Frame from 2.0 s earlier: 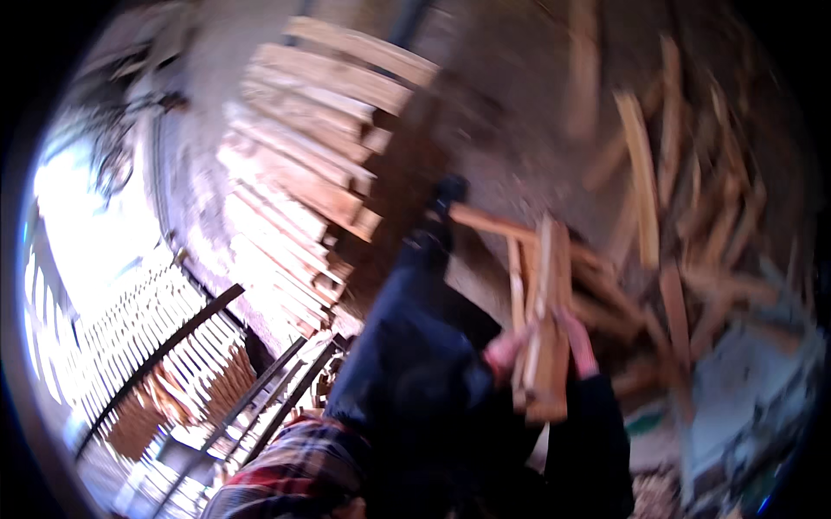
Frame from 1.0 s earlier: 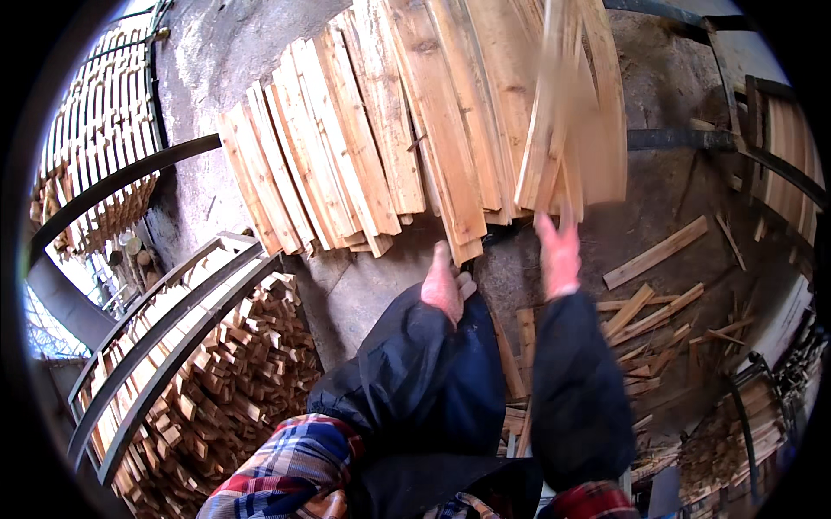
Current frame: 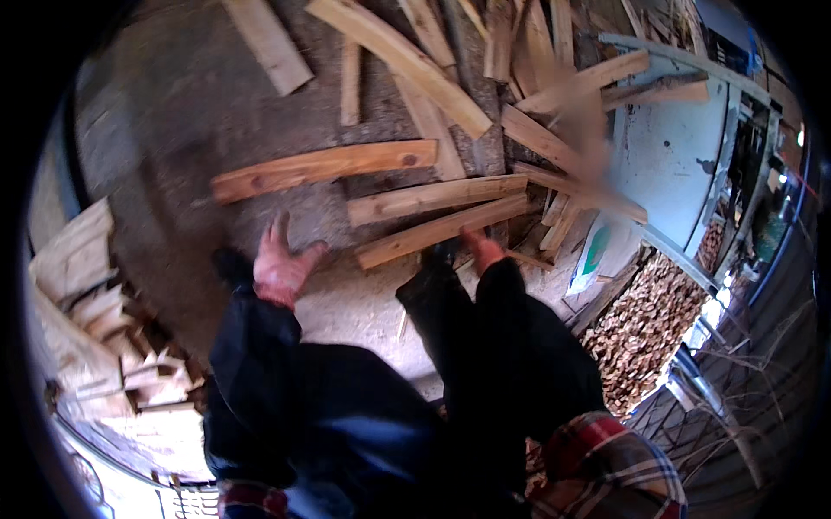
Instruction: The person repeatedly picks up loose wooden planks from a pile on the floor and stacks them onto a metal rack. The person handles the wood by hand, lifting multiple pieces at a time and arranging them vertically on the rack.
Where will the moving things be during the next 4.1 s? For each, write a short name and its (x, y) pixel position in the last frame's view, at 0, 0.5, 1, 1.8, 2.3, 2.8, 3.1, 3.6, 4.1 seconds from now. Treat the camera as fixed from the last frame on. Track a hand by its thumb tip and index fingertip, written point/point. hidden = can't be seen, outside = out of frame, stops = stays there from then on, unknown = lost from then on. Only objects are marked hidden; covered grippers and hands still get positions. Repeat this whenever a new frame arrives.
orange plank with dark knots: (325, 165) (416, 166) (450, 211) (473, 233) (250, 200) hidden hidden (50, 242) (50, 242)
pale rough-edged plank: (435, 197) (435, 197) (485, 193) (468, 241) (430, 343) hidden hidden (46, 203) (46, 203)
narrow pale plank: (441, 230) (468, 230) (487, 205) hidden hidden hidden hidden hidden hidden
long tan plank: (580, 192) (580, 192) (580, 192) (571, 213) (295, 206) hidden hidden hidden hidden
yellowish plank: (403, 58) (403, 58) (403, 58) (403, 58) (403, 58) (403, 58) (403, 58) (403, 58) (386, 35)
left hand: (315, 244)/(278, 211) (378, 210)/(365, 170) (459, 222)/(439, 217) (495, 280)/(479, 270) (342, 359)/(246, 247) unknown
right hand: (455, 230)/(458, 223) (455, 223)/(450, 232) (473, 211)/(446, 204) (571, 214)/(565, 209) (347, 239)/(321, 194) unknown

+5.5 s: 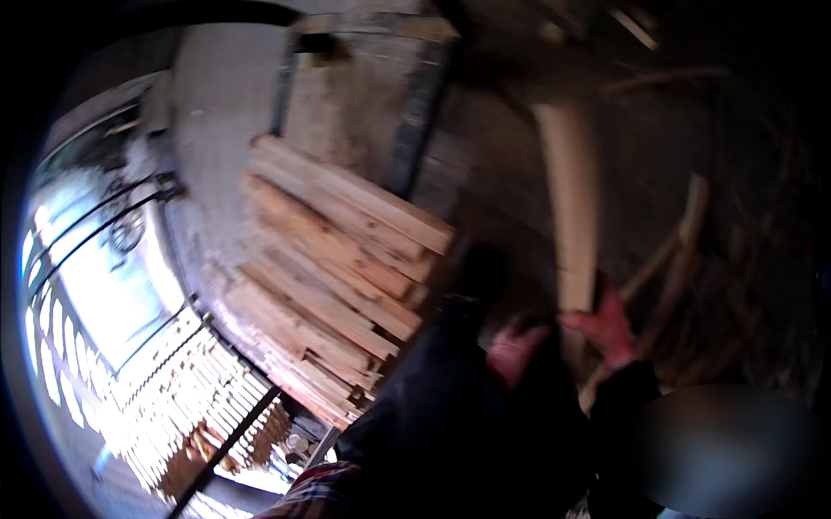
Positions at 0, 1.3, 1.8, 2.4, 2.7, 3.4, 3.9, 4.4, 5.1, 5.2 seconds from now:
yellowish plank: (574, 221) (377, 117) (377, 117) (361, 131) (367, 158) (303, 187) hidden hidden hidden hidden
slim pale plank: (686, 247) (665, 242) (718, 276) (624, 374) (619, 373) hidden hidden hidden hidden hidden
thin wooden slat: (618, 286) (618, 286) (618, 286) (618, 286) (618, 286) (643, 240) (705, 313) (804, 271) (777, 336) (777, 336)
cracked tan plank: hidden hidden hidden (760, 126) (760, 126) (760, 126) (760, 126) (760, 126) (783, 139) (790, 163)
left hand: (545, 310)/(538, 294) (578, 310)/(570, 300) (451, 292)/(444, 267) (378, 150)/(378, 128) (361, 155)/(368, 167) (301, 242)/(289, 236) (683, 285)/(640, 233) (794, 198)/(773, 171) (789, 137)/(786, 134) unknown
right hand: (565, 309)/(581, 258) (627, 253)/(631, 254) (731, 252)/(717, 232) (640, 342)/(656, 332) (615, 357)/(621, 351) (623, 261)/(631, 271) (715, 321)/(718, 313) unknown

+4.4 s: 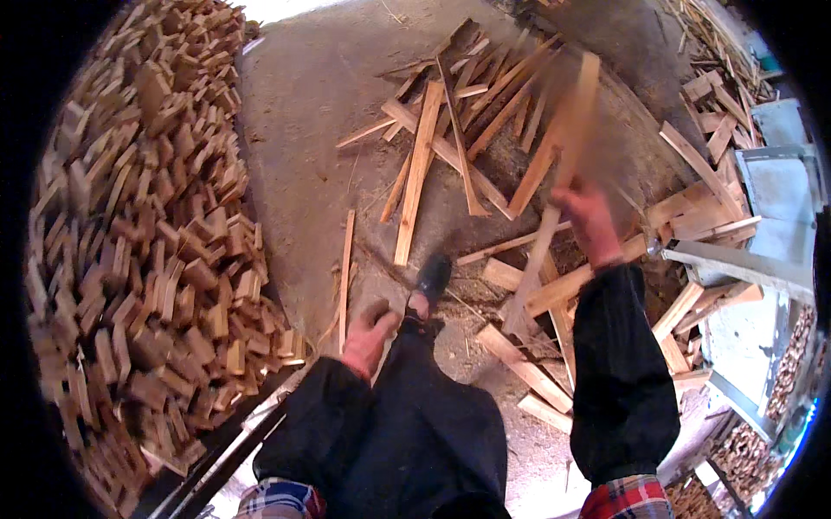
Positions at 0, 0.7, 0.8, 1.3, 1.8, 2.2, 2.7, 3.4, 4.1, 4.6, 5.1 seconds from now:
thin wooden slat: (556, 201) (584, 234) stops
cracked tan plank: (418, 171) (443, 126) (475, 115) hidden hidden hidden hidden hidden hidden hidden hidden
thin brown stick: hidden hidden hidden hidden (608, 341) (610, 364) (586, 416) (594, 154) (581, 156) stops
dark bark strip: hidden hidden hidden (555, 357) (567, 361) (558, 384) (583, 420) (586, 291) (565, 166) stops
smooth pinkish plank: (631, 290) (631, 290) (631, 290) (631, 290) (631, 290) (631, 290) (631, 290) (631, 290) (595, 336) (551, 353) (595, 260)
wide sawdust-covered plank: hidden (556, 321) (556, 321) (556, 321) (556, 321) (556, 321) (556, 321) (546, 310) (540, 379) (527, 354) (586, 260)
left hand: (395, 315)/(389, 304) (439, 117)/(442, 111) (472, 99)/(473, 94) (609, 290)/(623, 276) (594, 308)/(600, 299) (577, 347)/(577, 340) (543, 404)/(548, 397) (583, 204)/(593, 177) (555, 339)/(561, 330) (481, 362)/(491, 334) (579, 282)/(572, 248)
right hand: (558, 195)/(553, 185) (457, 187)/(461, 183) (453, 184)/(457, 181) (570, 351)/(566, 361) (538, 352)/(535, 361) (533, 368)/(531, 364) (534, 370)/(537, 377) (554, 311)/(547, 299) (568, 402)/(570, 390) (549, 362)/(546, 345) (575, 297)/(575, 307)

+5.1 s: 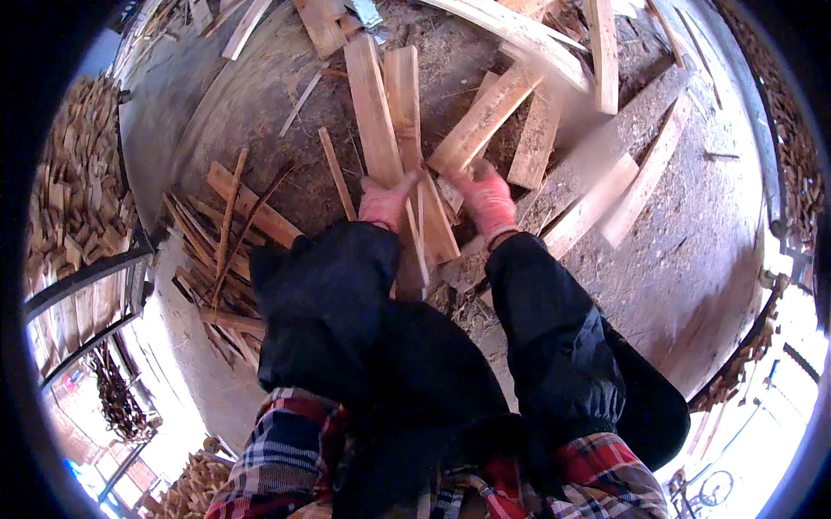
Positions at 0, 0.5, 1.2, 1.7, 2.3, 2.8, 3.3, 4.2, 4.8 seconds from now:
smooth pinkish plank: (380, 149) (382, 161) (394, 157) (402, 163) (417, 141) (740, 190) (752, 235) outside (586, 495)
wide sawdust-covered plank: (405, 143) (408, 149) (412, 145) (420, 137) (383, 130) (691, 149) (720, 252) outside (572, 500)
thick tan plank: (486, 119) (483, 122) (423, 203) (417, 194) (448, 166) (765, 260) (721, 277) outside (576, 509)
broad whitish plank: (519, 32) (519, 32) (519, 32) (505, 178) (472, 217) (726, 207) (682, 242) outside (572, 516)
left hand: (416, 174)/(374, 179) (388, 170)/(400, 177) (395, 161)/(417, 161) (412, 162)/(423, 166) (441, 197)/(464, 191) (664, 292)/(665, 200) (630, 285)/(643, 241) outside (706, 450)/(718, 437)
right hand: (443, 176)/(469, 165) (479, 120)/(489, 122) (440, 246)/(465, 223) (505, 163)/(497, 143) (465, 268)/(486, 206) (698, 343)/(732, 261) (654, 339)/(672, 282) outside (576, 502)/(558, 503)

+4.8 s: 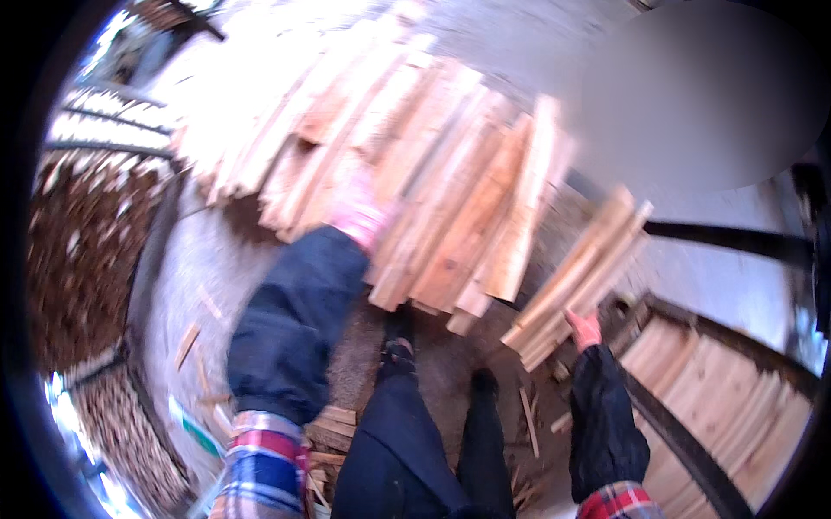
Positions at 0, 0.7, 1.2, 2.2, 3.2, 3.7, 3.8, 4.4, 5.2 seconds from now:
smooth pinkish plank: (567, 270) (569, 265) (577, 248) (570, 278) hidden hidden hidden hidden hidden
wide sawdust-covered plank: (580, 279) (578, 280) (588, 259) (581, 281) hidden hidden hidden hidden hidden
thick tan plank: (587, 285) (587, 289) (596, 270) (589, 283) hidden hidden hidden hidden hidden
broad whitish plank: (597, 288) (592, 297) (607, 271) (600, 278) hidden hidden hidden hidden hidden
pale pink plank: (362, 436) (362, 436) (362, 436) (362, 436) (362, 436) (362, 436) (365, 431) (365, 464) (372, 482)
long whitish plank: (304, 402) (304, 402) (304, 402) (304, 402) (304, 402) (335, 414) (335, 428) (343, 460) (352, 478)
speckled tan plank: (338, 459) (338, 459) (338, 459) (338, 459) (338, 459) (338, 459) (338, 459) (338, 459) (377, 463)
left hand: (397, 203)/(368, 165) (285, 189)/(275, 169) (557, 320)/(529, 288) (481, 411)/(478, 407) (370, 478)/(374, 472) (399, 445)/(397, 439) (406, 443)/(406, 439) (393, 465)/(408, 454) (407, 469)/(408, 468)
right hand: (568, 310)/(584, 302) (583, 298)/(589, 305) (589, 292)/(586, 291) (537, 259)/(532, 237) (373, 427)/(375, 403) (353, 424)/(357, 410) (370, 441)/(375, 424) (386, 465)/(397, 456) (406, 491)/(416, 474)

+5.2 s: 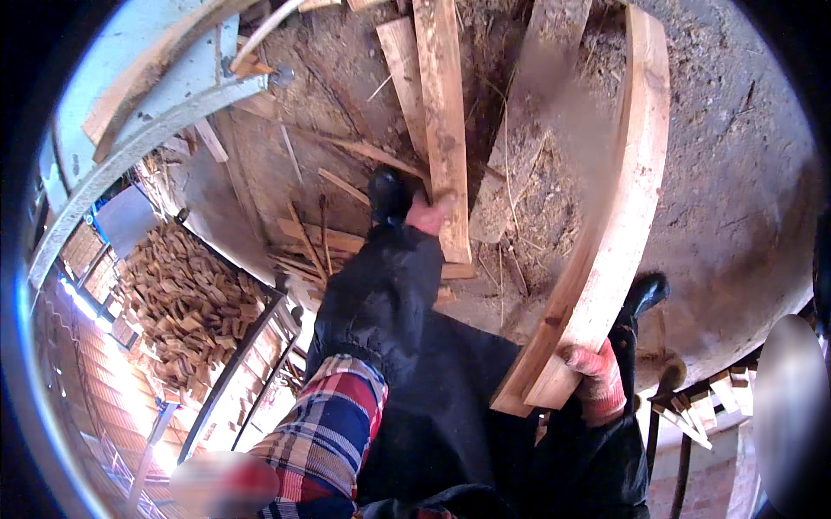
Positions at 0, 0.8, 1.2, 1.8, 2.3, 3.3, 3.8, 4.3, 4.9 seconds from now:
pale pink plank: (578, 253) (582, 284) (649, 428) outside (622, 461) outside (695, 481) (701, 442) hidden
long whitish plank: (623, 214) (644, 243) (608, 512) outside (606, 481) outside (685, 475) (710, 420) (714, 415)
speckled tan plank: (444, 123) (456, 179) (631, 399) (642, 394) (633, 400) (714, 508) (711, 445) (731, 406) (727, 400)
dusty tan plank: (408, 91) (411, 126) (641, 335) (637, 301) (721, 404) (750, 460) (719, 415) (733, 373) (733, 373)
left hand: (453, 197)/(436, 184) (460, 260)/(466, 246) (527, 500)/(528, 421) (589, 433)/(588, 398) (574, 434)/(568, 404) outside/(698, 506) (692, 441)/(708, 421) (715, 395)/(724, 367) (711, 404)/(719, 387)
right hand: (574, 357)/(565, 316) (575, 373)/(555, 324) (590, 498)/(553, 451) outside/(578, 462) (616, 448)/(588, 420) outside/(690, 502) (682, 469)/(677, 463) (704, 410)/(695, 411) (703, 408)/(703, 400)

